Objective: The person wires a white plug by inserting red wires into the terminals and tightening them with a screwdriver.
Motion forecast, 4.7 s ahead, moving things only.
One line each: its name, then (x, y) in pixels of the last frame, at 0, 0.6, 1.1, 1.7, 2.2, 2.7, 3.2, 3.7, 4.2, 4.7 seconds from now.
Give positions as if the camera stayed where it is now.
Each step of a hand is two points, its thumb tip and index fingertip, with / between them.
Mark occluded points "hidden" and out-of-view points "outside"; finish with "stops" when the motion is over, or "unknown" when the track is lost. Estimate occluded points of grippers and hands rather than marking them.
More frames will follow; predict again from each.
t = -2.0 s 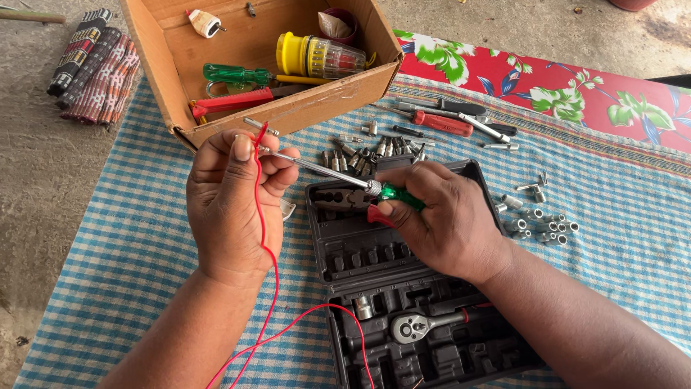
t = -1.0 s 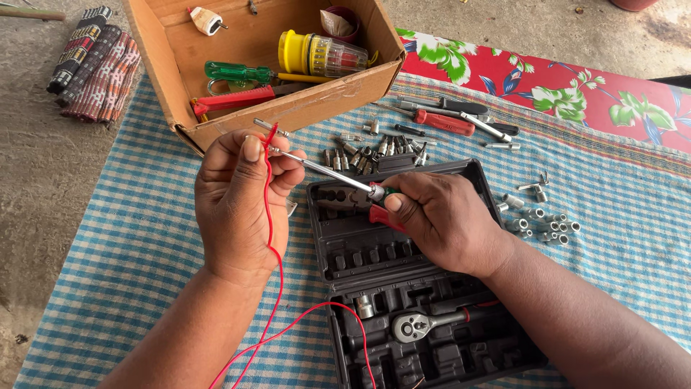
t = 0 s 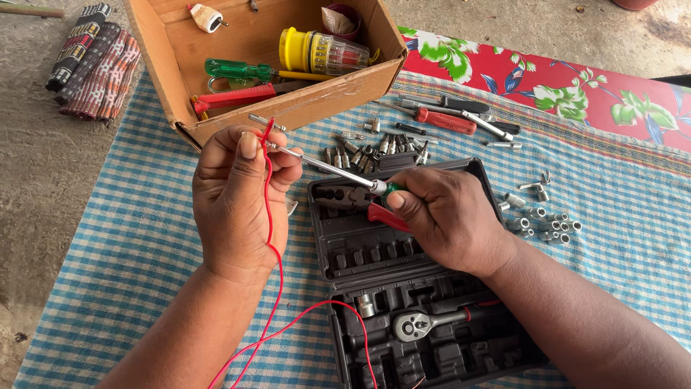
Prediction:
right hand: (386, 198)/(395, 193) (386, 198)/(392, 190) (387, 200)/(396, 180) (384, 202)/(388, 184) (382, 207)/(395, 183) (376, 213)/(383, 188) (385, 212)/(381, 201) (388, 206)/(383, 206) (382, 209)/(374, 201) (378, 202)/(384, 195)

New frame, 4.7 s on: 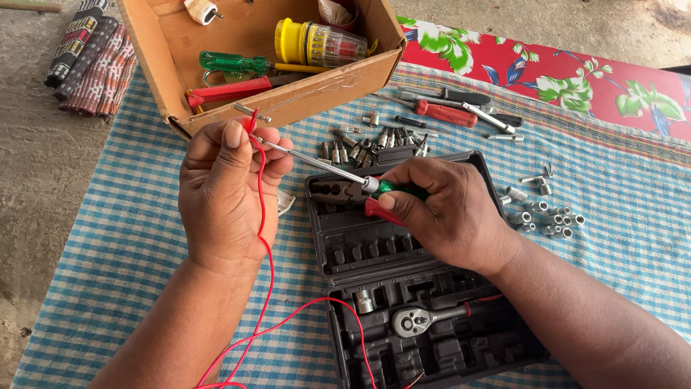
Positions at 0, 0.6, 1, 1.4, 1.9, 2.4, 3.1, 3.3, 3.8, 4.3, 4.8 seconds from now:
green-handled screwdriver with steel shaft: (370, 185) (376, 186) (391, 160) (381, 253) (362, 257) (377, 239) stops
red wire: (272, 265) (265, 266) (232, 259) (207, 258) (199, 278) (204, 288) (317, 296) (320, 294) (323, 292) (323, 303) (321, 314)
two-pin plug insert: (250, 123) (238, 113) (223, 103) (193, 87) (268, 132) (292, 124) (326, 213) (322, 217) (323, 215) hidden hidden
left hand: (235, 130)/(245, 131) (222, 117)/(231, 116) (200, 100)/(207, 96) (170, 87)/(175, 83) (248, 127)/(261, 129) (273, 116)/(285, 119) (365, 221)/(357, 217) (367, 213)/(362, 217) (365, 209)/(361, 215) (377, 221)/(371, 226) (389, 219)/(382, 227)
right hand: (378, 199)/(383, 192) (384, 201)/(387, 190) (409, 167)/(401, 162) (405, 259)/(395, 235) (392, 269)/(386, 239) outside/(374, 375) (393, 211)/(390, 201) (390, 217)/(389, 187) (397, 216)/(397, 200) (405, 205)/(410, 200) (406, 186)/(392, 191)

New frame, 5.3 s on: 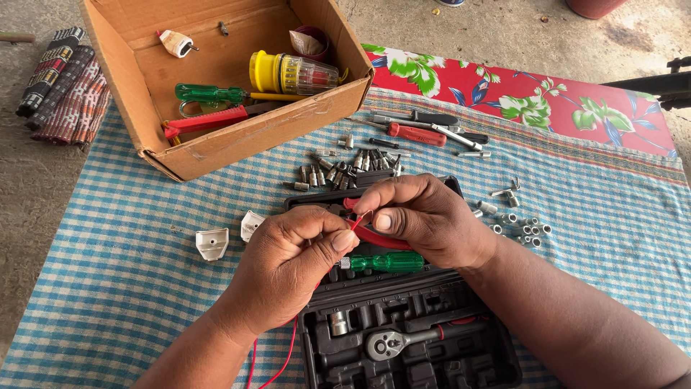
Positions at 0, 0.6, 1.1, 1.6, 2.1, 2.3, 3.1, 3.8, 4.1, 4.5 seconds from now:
red wire: (295, 330) (293, 338) (291, 340) (301, 307) (300, 300) (300, 298) (281, 287) (288, 291) (288, 292) (299, 292)
two-pin plug insert: hidden hidden hidden hidden (320, 211) (321, 214) (323, 213) (334, 211) (338, 210) (340, 212)
left hand: (350, 238)/(355, 248) (363, 256)/(363, 268) (368, 263)/(367, 267) (341, 233)/(364, 247) (315, 211)/(335, 189) (316, 212)/(328, 190) (314, 225)/(323, 201) (323, 215)/(321, 200) (326, 215)/(325, 202) (334, 219)/(331, 210)
right hand: (376, 220)/(358, 216) (382, 233)/(367, 231) (378, 240)/(370, 238) (375, 238)/(384, 236) (391, 213)/(379, 212) (401, 206)/(389, 205) (366, 235)/(359, 208) (354, 233)/(365, 247) (353, 238)/(363, 252) (357, 233)/(361, 248)

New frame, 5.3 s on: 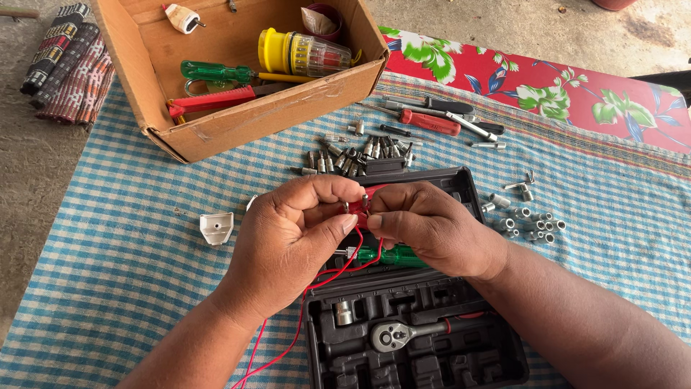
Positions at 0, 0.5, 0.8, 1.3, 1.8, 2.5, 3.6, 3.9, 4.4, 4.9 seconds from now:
red wire: (313, 286) (308, 281) (316, 285) (338, 257) (287, 325) (281, 335) (282, 326) stops
left hand: (352, 217)/(359, 196) (341, 202)/(345, 184) (349, 206)/(349, 191) (330, 202)/(347, 193) (355, 224)/(352, 224) (355, 218)/(354, 218) (346, 240)/(348, 232) (348, 243)/(357, 233) (354, 247)/(357, 237) (359, 250)/(353, 237)
right hand: (373, 220)/(366, 234) (380, 202)/(381, 226) (374, 207)/(376, 223) (371, 215)/(362, 225) (363, 235)/(375, 226) (362, 239)/(375, 226) (362, 244)/(377, 237) (363, 245)/(379, 235) (360, 237)/(375, 236) (359, 244)/(378, 234)

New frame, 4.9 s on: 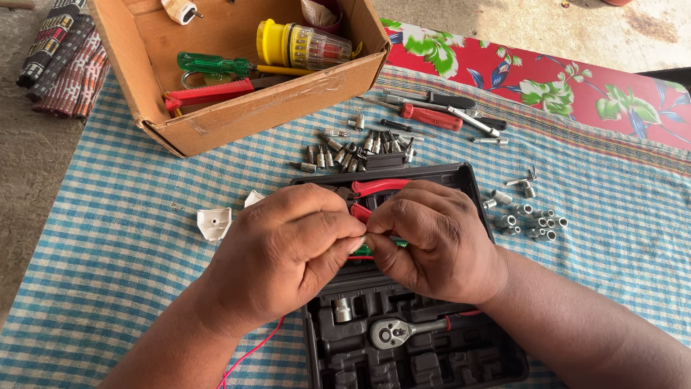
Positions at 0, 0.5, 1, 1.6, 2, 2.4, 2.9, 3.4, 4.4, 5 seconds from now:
red wire: (278, 327) (272, 334) (292, 283) (294, 283) (307, 285) (311, 286) (327, 287) (321, 286) (313, 293) (314, 288)
two-pin plug insert: hidden hidden (334, 211) (339, 201) (349, 203) (351, 201) (365, 207) (360, 204) (351, 200) (352, 192)
left hand: (361, 248)/(355, 235) (360, 233)/(349, 232) (324, 207)/(346, 185) (333, 200)/(328, 192) (347, 206)/(336, 206) (352, 206)/(342, 205) (369, 220)/(361, 212) (362, 211)/(356, 202) (351, 208)/(354, 191) (348, 195)/(348, 183)
right hand: (361, 242)/(380, 232) (363, 250)/(373, 233) (369, 208)/(377, 199) (360, 231)/(373, 230) (363, 233)/(377, 237) (364, 231)/(378, 237) (368, 230)/(383, 234) (358, 226)/(379, 231) (363, 222)/(379, 212) (365, 210)/(370, 195)

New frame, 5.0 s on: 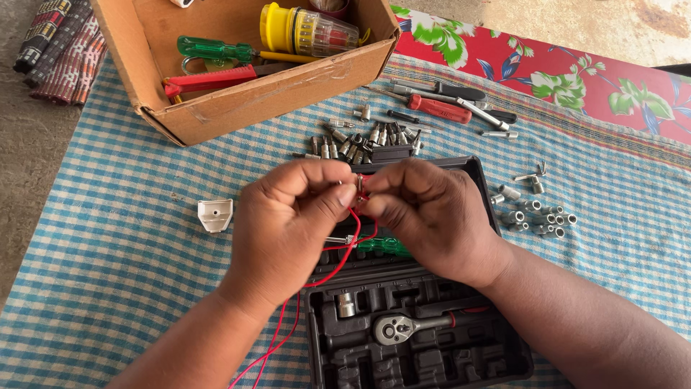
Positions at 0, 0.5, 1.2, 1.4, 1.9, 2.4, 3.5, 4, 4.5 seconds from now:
red wire: (315, 284) (320, 291) (321, 284) (327, 287) (325, 283) (320, 281) (332, 292) (338, 295) (332, 290)
two-pin plug insert: (355, 188) (362, 191) (360, 185) (367, 189) (364, 187) (359, 184) (366, 201) stops
left hand: (351, 191)/(351, 178) (348, 194)/(351, 181) (351, 192)/(353, 184) (359, 198)/(361, 187) (355, 195)/(357, 184) (350, 191)/(351, 178) (374, 216)/(372, 198) (374, 214)/(375, 198) (369, 214)/(377, 198)
right hand: (368, 207)/(374, 191) (364, 214)/(369, 200) (376, 201)/(366, 189) (367, 207)/(372, 196) (372, 203)/(374, 194) (375, 205)/(370, 189) (377, 205)/(393, 200) (370, 212)/(392, 198) (368, 217)/(386, 206)

